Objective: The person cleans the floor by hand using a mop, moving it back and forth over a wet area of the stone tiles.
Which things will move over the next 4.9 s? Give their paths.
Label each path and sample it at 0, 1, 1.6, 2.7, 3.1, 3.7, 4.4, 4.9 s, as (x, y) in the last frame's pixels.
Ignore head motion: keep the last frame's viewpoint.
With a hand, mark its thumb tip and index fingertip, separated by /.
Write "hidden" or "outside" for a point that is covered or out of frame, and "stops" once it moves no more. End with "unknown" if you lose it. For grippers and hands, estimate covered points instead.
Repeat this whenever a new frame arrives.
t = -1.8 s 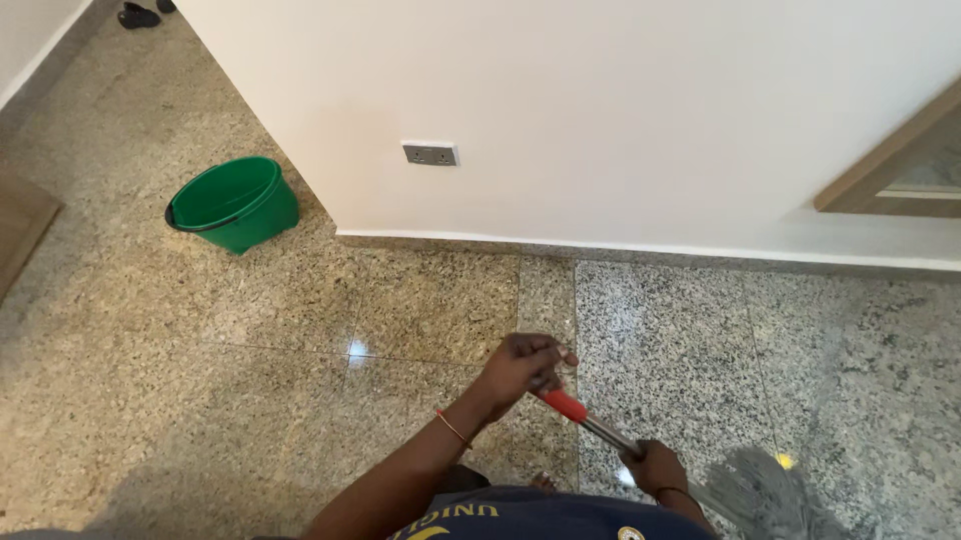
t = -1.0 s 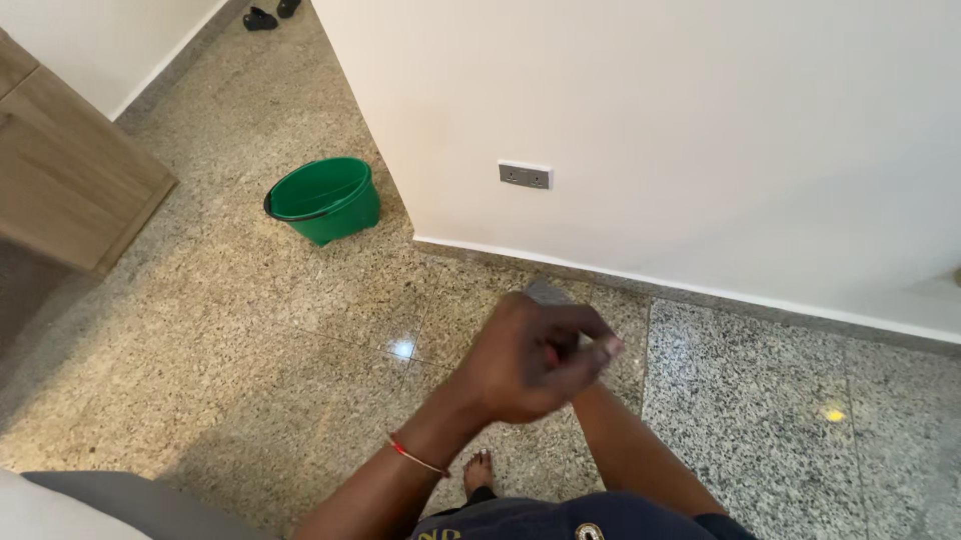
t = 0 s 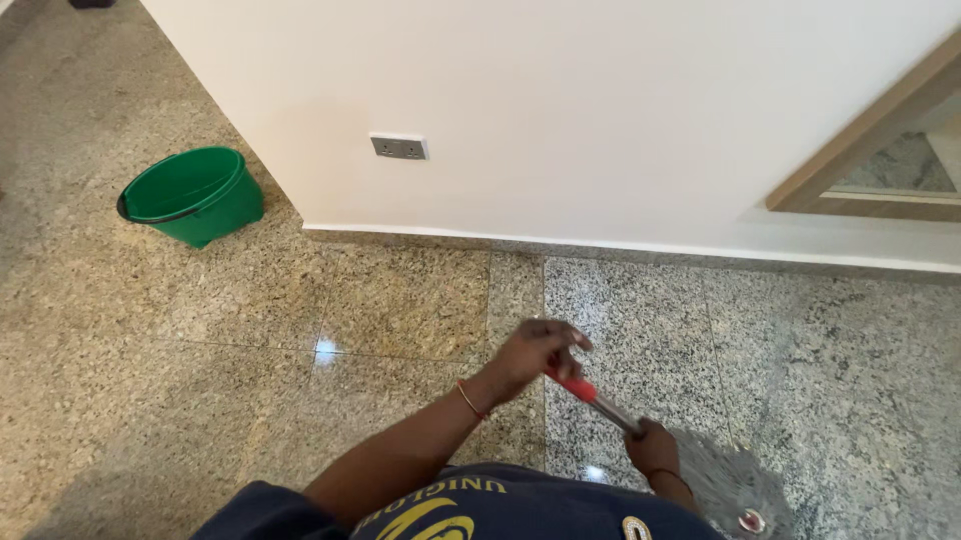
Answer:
grey string mop with red and metal handle: (628, 424) (408, 275) (405, 325) (511, 355) (453, 328) (448, 321) (612, 444) (496, 330)
left hand: (569, 332)/(579, 348) (464, 325)/(469, 324) (211, 180)/(267, 205) (485, 272)/(505, 289) (527, 388)/(526, 381) (333, 175)/(366, 198) (561, 346)/(571, 356) (514, 272)/(521, 276)
right hand: (618, 427)/(627, 425) (425, 292)/(429, 294) (418, 344)/(435, 344) (507, 346)/(516, 353) (449, 321)/(456, 324) (451, 340)/(465, 336) (597, 444)/(613, 450) (481, 330)/(492, 331)

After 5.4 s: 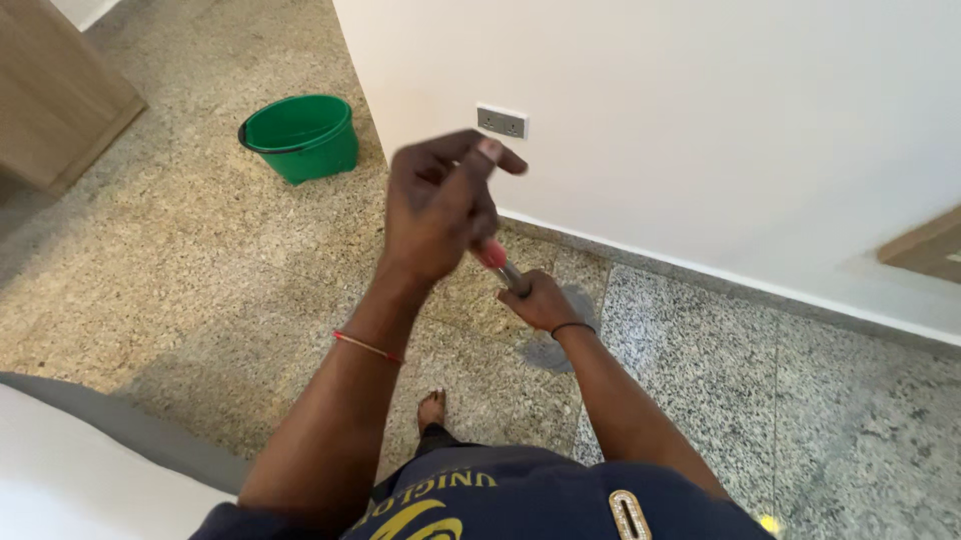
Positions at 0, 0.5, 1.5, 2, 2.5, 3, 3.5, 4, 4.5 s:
grey string mop with red and metal handle: (520, 285) (624, 411) (633, 336) (547, 284) (653, 416) (558, 310) (471, 237) (474, 282) (599, 441)
left hand: (491, 146)/(514, 173) (562, 283)/(573, 299) (723, 323)/(714, 320) (499, 107)/(510, 122) (604, 316)/(612, 328) (526, 191)/(536, 204) (490, 221)/(496, 225) (405, 112)/(420, 136) (567, 324)/(573, 339)
right hand: (500, 295)/(518, 305) (608, 422)/(619, 428) (566, 294)/(570, 301) (527, 305)/(545, 317) (641, 425)/(651, 426) (555, 334)/(563, 342) (475, 256)/(478, 265) (475, 311)/(492, 314) (587, 445)/(604, 450)

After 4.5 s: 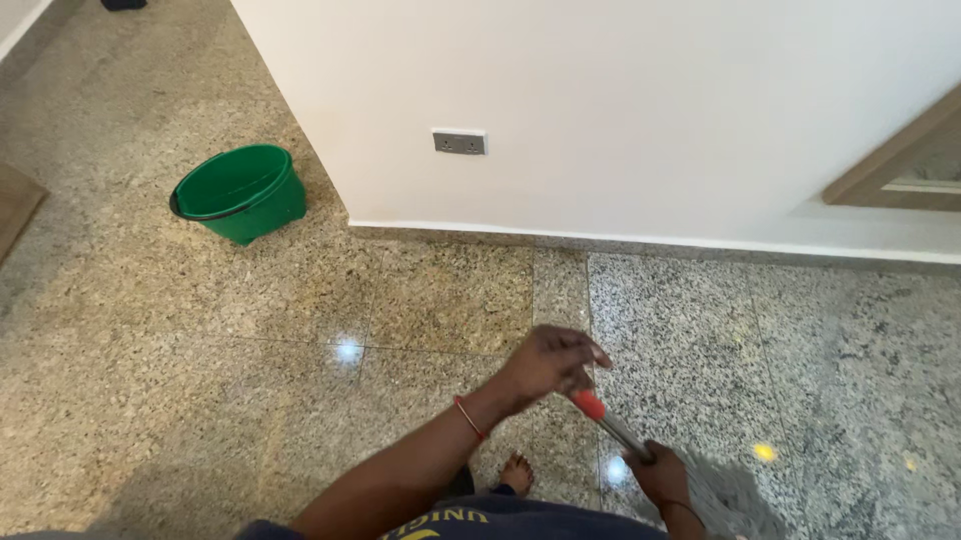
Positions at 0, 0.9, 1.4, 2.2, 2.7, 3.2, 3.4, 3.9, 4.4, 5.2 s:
grey string mop with red and metal handle: (638, 450) (555, 271) (487, 273) (659, 386) (594, 280) (510, 298) (593, 333) (644, 321) (551, 212) (550, 296)
left hand: (590, 348)/(599, 361) (639, 344)/(631, 343) (365, 119)/(393, 149) (630, 270)/(634, 284) (671, 218)/(653, 240) (393, 173)/(409, 190) (495, 245)/(505, 254) (630, 227)/(633, 239) (634, 182)/(621, 196) (441, 219)/(453, 223)
right hand: (617, 449)/(634, 448) (539, 274)/(538, 270) (477, 298)/(489, 303) (634, 399)/(647, 409) (518, 288)/(524, 290) (503, 321)/(518, 324) (582, 350)/(594, 351) (626, 337)/(632, 336) (515, 260)/(513, 256) (550, 321)/(558, 321)

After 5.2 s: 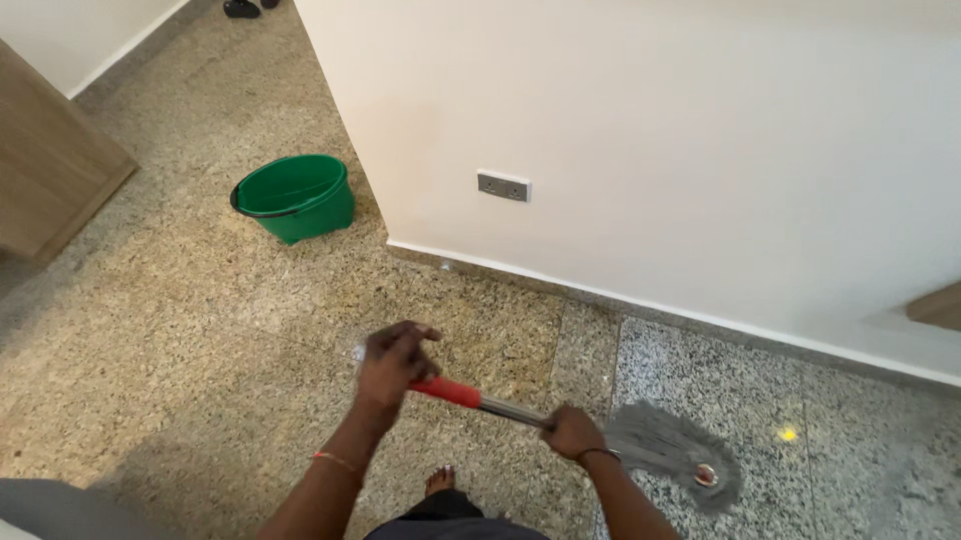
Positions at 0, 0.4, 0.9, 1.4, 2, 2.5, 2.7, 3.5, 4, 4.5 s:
grey string mop with red and metal handle: (538, 422) (633, 489) (529, 423) (412, 342) (535, 397) (625, 457) (577, 409) (426, 350) (547, 423) (606, 457)
left hand: (422, 333)/(435, 338) (585, 429)/(591, 442) (486, 386)/(496, 383) (330, 286)/(350, 303) (425, 311)/(436, 321) (560, 408)/(568, 416) (523, 325)/(533, 340) (356, 299)/(383, 313) (436, 323)/(449, 327) (553, 362)/(563, 376)
right hand: (541, 433)/(551, 433) (629, 487)/(642, 488) (506, 372)/(517, 364) (403, 337)/(416, 336) (545, 412)/(551, 408) (626, 461)/(638, 463) (574, 417)/(584, 412) (417, 356)/(426, 357) (543, 434)/(564, 440) (604, 459)/(612, 460)

